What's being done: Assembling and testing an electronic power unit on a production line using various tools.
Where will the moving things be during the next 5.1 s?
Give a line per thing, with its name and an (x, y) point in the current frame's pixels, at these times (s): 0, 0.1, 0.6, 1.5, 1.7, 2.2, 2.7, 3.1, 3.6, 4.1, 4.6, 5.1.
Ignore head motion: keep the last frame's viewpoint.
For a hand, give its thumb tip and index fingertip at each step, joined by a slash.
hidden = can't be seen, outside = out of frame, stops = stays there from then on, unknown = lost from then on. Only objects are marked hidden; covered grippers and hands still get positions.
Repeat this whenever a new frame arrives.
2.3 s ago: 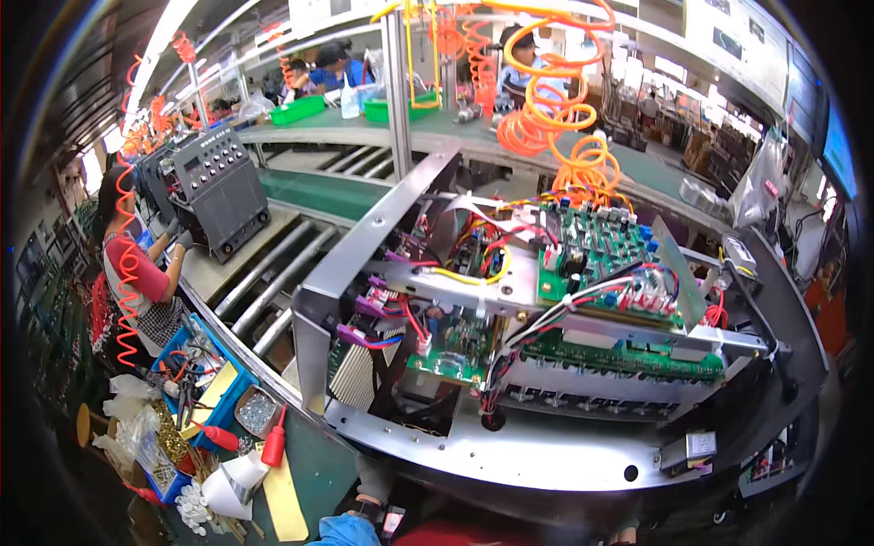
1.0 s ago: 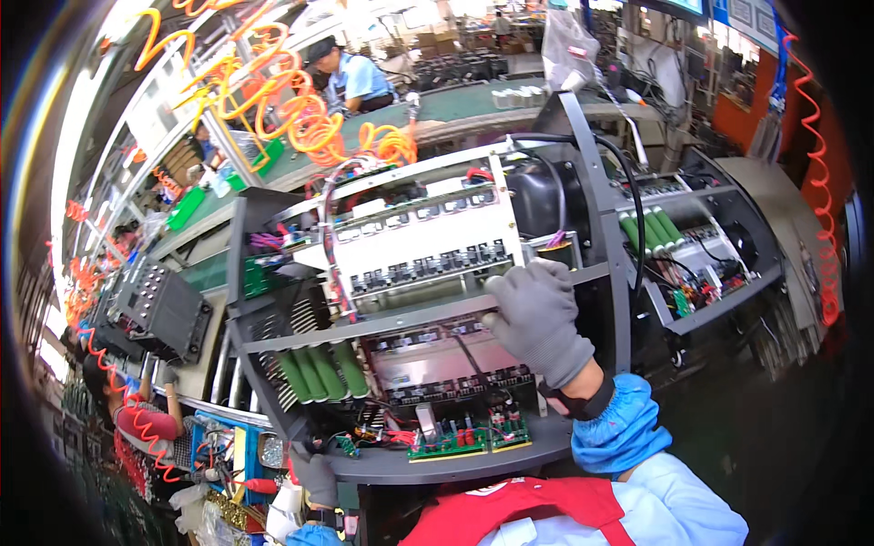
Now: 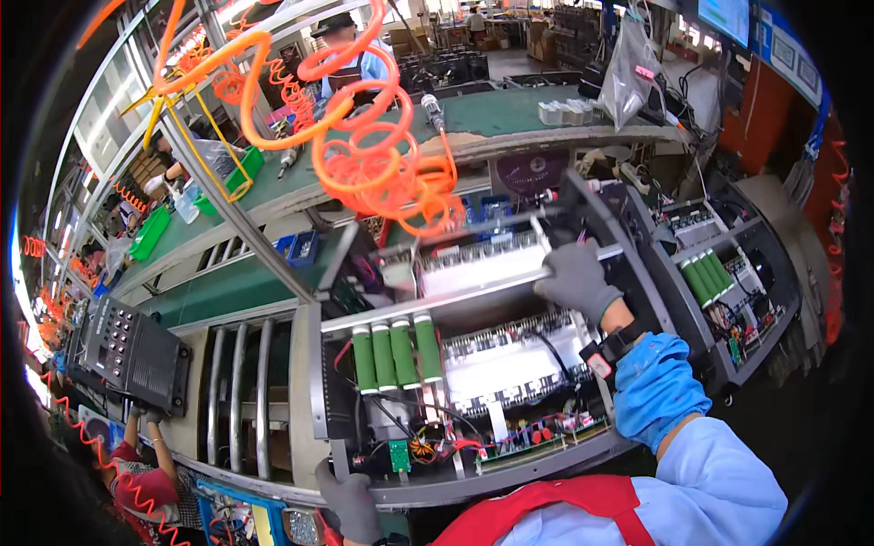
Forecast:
open grey power unit chassis: (485, 355) (486, 349) (490, 369) (497, 379) stops
left hand: (359, 478)/(339, 457) (374, 470)/(344, 455) (381, 492)/(357, 473) (467, 435)/(450, 408) (461, 424)/(451, 400) (465, 421)/(457, 410) (468, 429)/(466, 418) (467, 428)/(464, 418) (466, 431)/(464, 416) (466, 431)/(464, 416) (434, 438)/(432, 404) (439, 437)/(439, 412)
right hand: (539, 284)/(551, 271) (528, 298)/(548, 280) (530, 298)/(548, 281) (470, 393)/(458, 390) (450, 394)/(445, 394) (451, 387)/(450, 396) (440, 338)/(434, 332) (418, 349)/(424, 342) (427, 345)/(414, 342) (418, 343)/(424, 337) (401, 372)/(408, 361) (425, 379)/(398, 359)

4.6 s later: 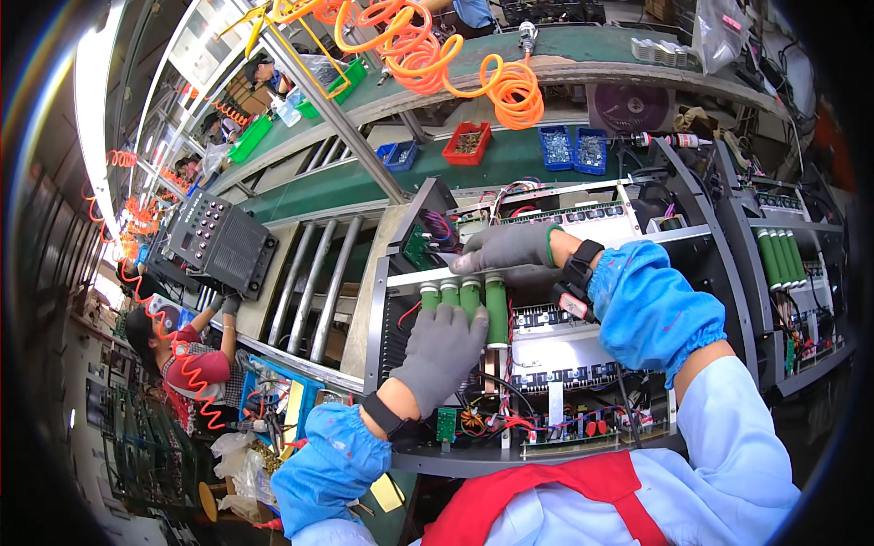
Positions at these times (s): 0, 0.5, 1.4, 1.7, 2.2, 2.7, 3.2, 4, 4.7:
left hand: (467, 347)/(476, 312) (471, 348)/(480, 321) (473, 352)/(480, 325) (472, 355)/(479, 320) (472, 352)/(472, 314) (474, 350)/(475, 319) (489, 336)/(484, 300) (496, 332)/(485, 311) (500, 333)/(491, 284)
right hand: (455, 270)/(470, 267) (477, 285)/(460, 261) (488, 284)/(462, 282) (491, 279)/(462, 282) (506, 272)/(519, 272) (473, 235)/(479, 232) (463, 245)/(468, 255) (458, 228)/(454, 249) (467, 224)/(465, 241)

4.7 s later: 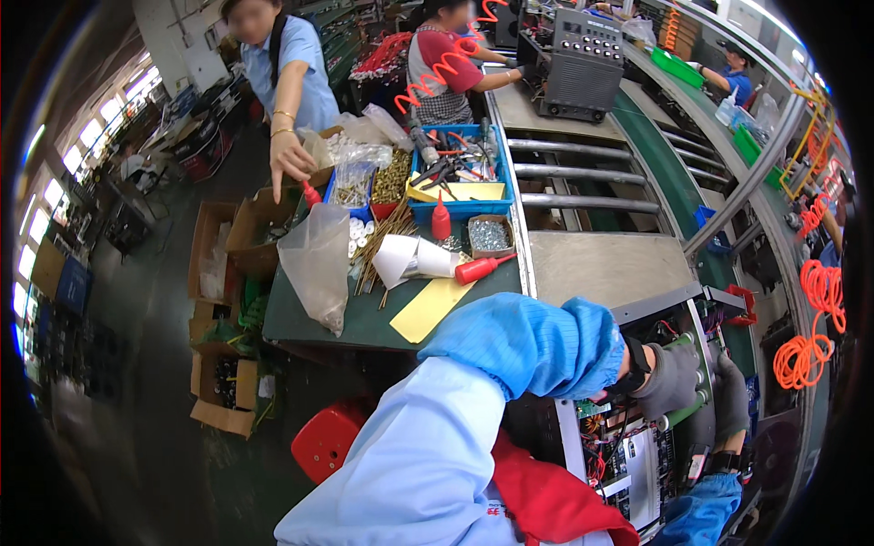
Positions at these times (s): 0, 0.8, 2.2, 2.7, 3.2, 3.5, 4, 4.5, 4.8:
left hand: (653, 412)/(689, 391) (641, 399)/(665, 390) (631, 378)/(658, 370) (643, 374)/(655, 367) (643, 374)/(659, 369) (641, 378)/(659, 376) (641, 375)/(656, 369) stops
right hand: (727, 354)/(713, 354) (714, 353)/(702, 355) (682, 367)/(690, 340) (682, 357)/(695, 344) (695, 344)/(689, 350) (696, 340)/(688, 346) (704, 334)/(692, 339) (704, 333)/(689, 342) (687, 345)/(690, 339)

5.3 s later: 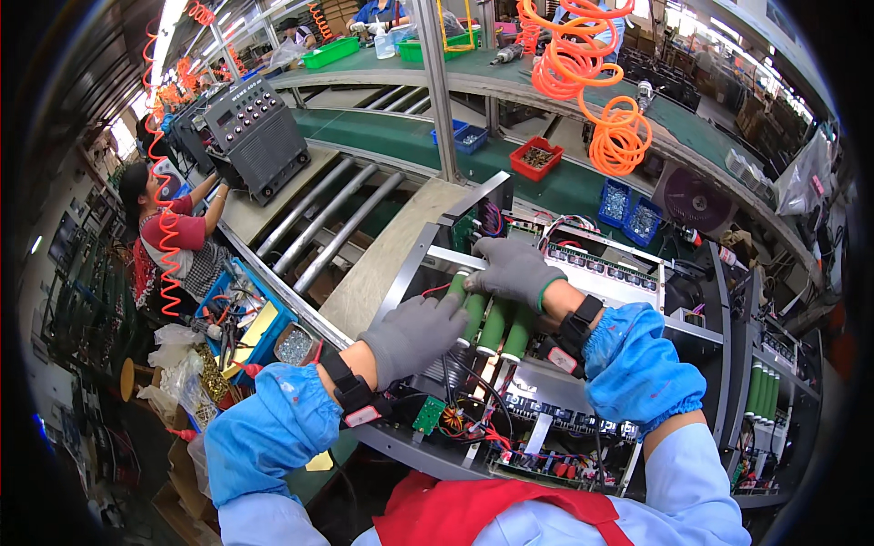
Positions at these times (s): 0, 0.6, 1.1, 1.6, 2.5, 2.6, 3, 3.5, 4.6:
left hand: (438, 339)/(454, 318) (440, 333)/(450, 318) (441, 333)/(451, 317) (443, 333)/(454, 303) (436, 338)/(450, 310) (436, 339)/(451, 310) (432, 337)/(451, 311) (419, 337)/(440, 307) (438, 330)/(449, 318)
right hand: (470, 283)/(484, 264) (472, 283)/(478, 263) (470, 272)/(467, 261) (472, 272)/(473, 253) (483, 283)/(473, 258) (482, 281)/(472, 254) (482, 284)/(469, 257) (449, 271)/(445, 263) (488, 286)/(466, 259)

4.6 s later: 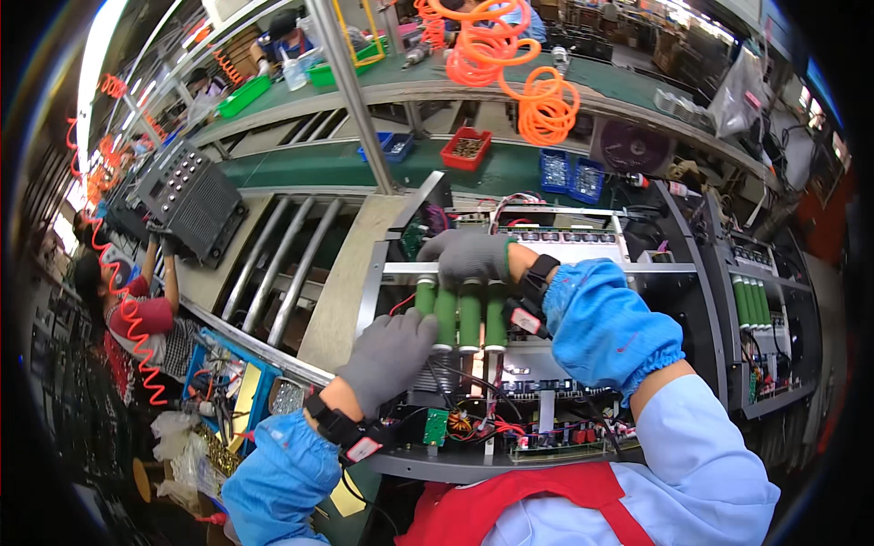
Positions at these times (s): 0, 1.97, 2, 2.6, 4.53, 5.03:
translucent plastic bag of small parts: (223, 535) (223, 535) (223, 535) (276, 543) (429, 503) hidden
left hand: (418, 343)/(424, 328) (620, 412)/(605, 422) (620, 412)/(604, 420) (379, 490)/(367, 470) unknown
right hand: (452, 286)/(423, 266) (709, 281)/(702, 272) (705, 281)/(697, 272) (776, 411)/(778, 392) (425, 513)/(419, 509) (366, 492)/(359, 494)

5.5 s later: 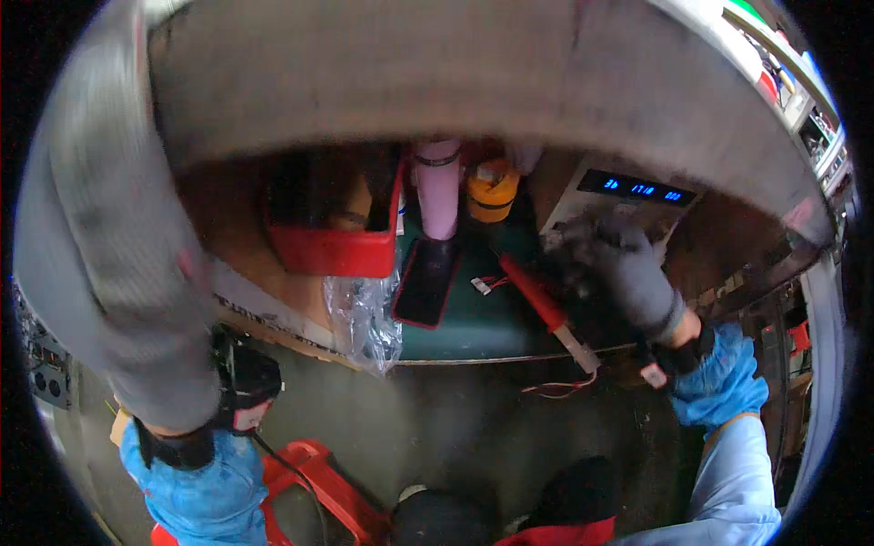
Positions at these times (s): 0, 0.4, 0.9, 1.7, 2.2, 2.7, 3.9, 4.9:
right hand: (569, 258)/(555, 242) (635, 452)/(611, 445) unknown

